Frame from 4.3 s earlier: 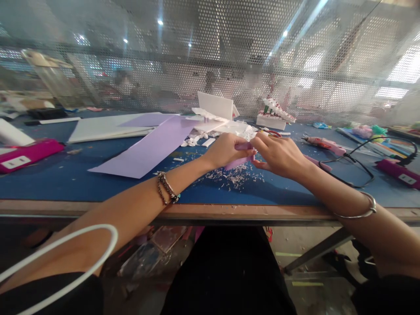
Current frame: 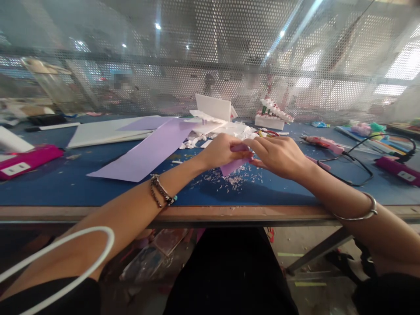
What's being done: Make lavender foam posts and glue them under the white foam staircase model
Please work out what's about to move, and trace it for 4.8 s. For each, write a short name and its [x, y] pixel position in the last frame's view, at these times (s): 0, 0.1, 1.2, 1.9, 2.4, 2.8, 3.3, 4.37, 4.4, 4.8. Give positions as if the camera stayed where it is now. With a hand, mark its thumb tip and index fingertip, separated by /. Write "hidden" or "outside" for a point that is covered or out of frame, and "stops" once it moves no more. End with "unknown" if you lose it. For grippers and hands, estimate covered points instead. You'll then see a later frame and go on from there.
small lavender foam strip: [236, 160] [236, 160] [248, 163] [247, 160] [276, 138] [279, 135] [242, 143] [270, 137] [269, 138] [264, 141]
left hand: [252, 156]/[235, 159] [252, 155]/[235, 158] [260, 152]/[248, 158] [258, 149]/[256, 147] [257, 139]/[252, 130] [251, 134]/[247, 130] [242, 130]/[235, 140] [258, 168]/[268, 159] [259, 167]/[269, 160] [259, 160]/[258, 160]
right hand: [251, 155]/[249, 148] [250, 154]/[250, 149] [254, 156]/[242, 144] [241, 162]/[239, 136] [245, 153]/[254, 126] [248, 153]/[255, 126] [253, 152]/[254, 126] [249, 166]/[247, 148] [249, 168]/[246, 149] [253, 160]/[244, 145]

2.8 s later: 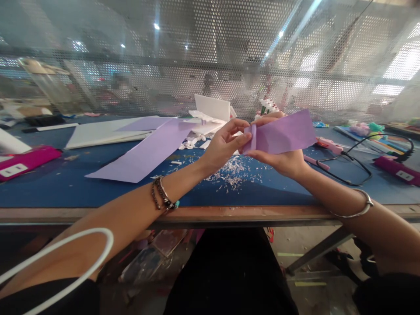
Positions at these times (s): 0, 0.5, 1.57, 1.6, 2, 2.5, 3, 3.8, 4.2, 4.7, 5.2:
small lavender foam strip: [279, 135] [242, 144] [269, 137] [268, 138] [264, 141] [260, 154] [263, 138] [255, 141] [246, 145] [242, 147] [242, 157]
left hand: [251, 134]/[247, 130] [242, 131]/[235, 140] [258, 168]/[268, 159] [258, 167]/[269, 161] [259, 161]/[257, 161] [254, 174]/[247, 170] [258, 150]/[249, 123] [251, 137]/[259, 134] [247, 137]/[248, 141] [243, 139]/[233, 145] [247, 141]/[248, 149]
right hand: [247, 154]/[254, 126] [253, 152]/[253, 126] [248, 167]/[246, 148] [249, 168]/[246, 149] [253, 160]/[244, 146] [250, 174]/[245, 162] [255, 151]/[244, 139] [259, 143]/[252, 127] [256, 154]/[254, 130] [258, 165]/[253, 133] [253, 158]/[252, 138]

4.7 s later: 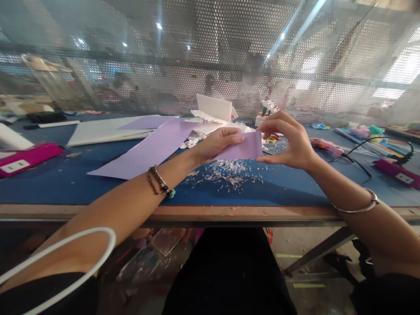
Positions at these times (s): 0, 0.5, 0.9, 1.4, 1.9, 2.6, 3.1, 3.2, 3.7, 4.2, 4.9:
small lavender foam strip: [244, 147] [244, 157] [274, 143] [252, 164] [254, 138] [258, 145] [246, 142] [244, 133] [247, 128] [266, 151] [252, 162]
left hand: [245, 140]/[236, 145] [250, 141]/[251, 149] [249, 160]/[261, 156] [258, 159]/[256, 153] [244, 135]/[246, 133] [256, 146]/[255, 138] [249, 138]/[248, 149] [248, 135]/[249, 145] [245, 131]/[247, 136] [253, 153]/[262, 152] [262, 165]/[254, 162]
right hand: [260, 165]/[256, 133] [255, 158]/[255, 139] [253, 162]/[256, 141] [250, 163]/[251, 144] [257, 150]/[257, 134] [251, 163]/[248, 144] [257, 163]/[251, 145] [258, 161]/[251, 146] [259, 159]/[251, 144] [252, 166]/[252, 149] [250, 171]/[247, 153]

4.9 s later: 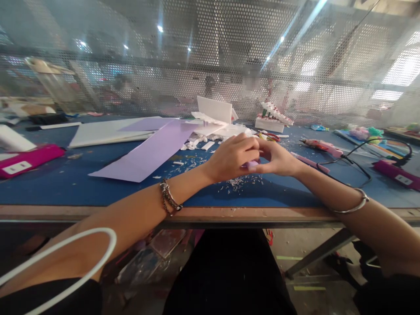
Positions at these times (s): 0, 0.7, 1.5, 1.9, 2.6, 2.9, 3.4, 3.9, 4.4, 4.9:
small lavender foam strip: [251, 164] [255, 147] [252, 148] [253, 148] [248, 149] [248, 151] [249, 153] [249, 150] [249, 147] [256, 150]
left hand: [261, 166]/[253, 164] [253, 144]/[252, 151] [251, 139]/[245, 146] [253, 143]/[255, 148] [255, 145]/[255, 154] [259, 150]/[255, 154] [259, 152]/[255, 159] [256, 146]/[255, 157] [251, 144]/[248, 152] [257, 154]/[258, 154]
right hand: [249, 172]/[246, 155] [257, 153]/[254, 135] [257, 160]/[259, 137] [255, 162]/[258, 140] [251, 165]/[253, 140] [256, 168]/[254, 143] [260, 166]/[254, 146] [262, 162]/[258, 140] [262, 159]/[258, 138] [257, 164]/[254, 143]

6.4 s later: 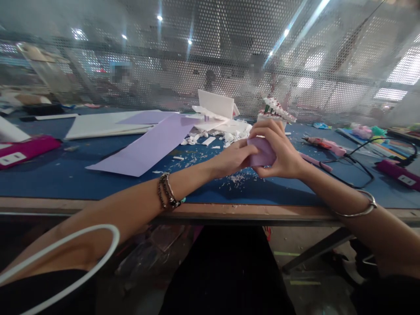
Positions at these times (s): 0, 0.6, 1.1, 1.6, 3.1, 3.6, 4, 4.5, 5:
small lavender foam strip: [261, 152] [255, 150] [256, 147] [251, 142] [255, 147] [252, 145] [254, 140] [254, 137] [256, 144]
left hand: [259, 151]/[259, 150] [255, 142]/[257, 146] [255, 141]/[266, 152] [253, 128]/[261, 131] [260, 135]/[258, 142] [257, 131]/[252, 137] [258, 130]/[257, 138] [257, 130]/[248, 142] [262, 141]/[252, 144]
right hand: [257, 164]/[249, 141] [246, 163]/[242, 138] [251, 158]/[249, 136] [252, 158]/[254, 129] [256, 166]/[257, 134] [258, 161]/[259, 132] [259, 154]/[261, 129] [258, 152]/[258, 128] [254, 153]/[252, 134]

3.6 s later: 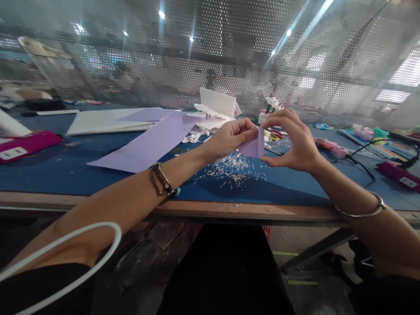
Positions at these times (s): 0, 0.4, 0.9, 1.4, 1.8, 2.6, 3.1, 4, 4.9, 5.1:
left hand: [260, 130]/[255, 136] [260, 129]/[259, 137] [259, 129]/[251, 140] [264, 140]/[254, 143] [268, 142]/[259, 150] [258, 130]/[264, 137] [260, 135]/[260, 145] [262, 141]/[251, 148] [266, 134]/[268, 142] [266, 132]/[266, 140]
right hand: [260, 160]/[262, 131] [261, 153]/[264, 127] [260, 151]/[261, 126] [256, 152]/[254, 132] [252, 155]/[250, 138] [254, 156]/[258, 131] [253, 164]/[257, 134] [257, 162]/[257, 138] [258, 154]/[265, 129] [258, 153]/[261, 125]

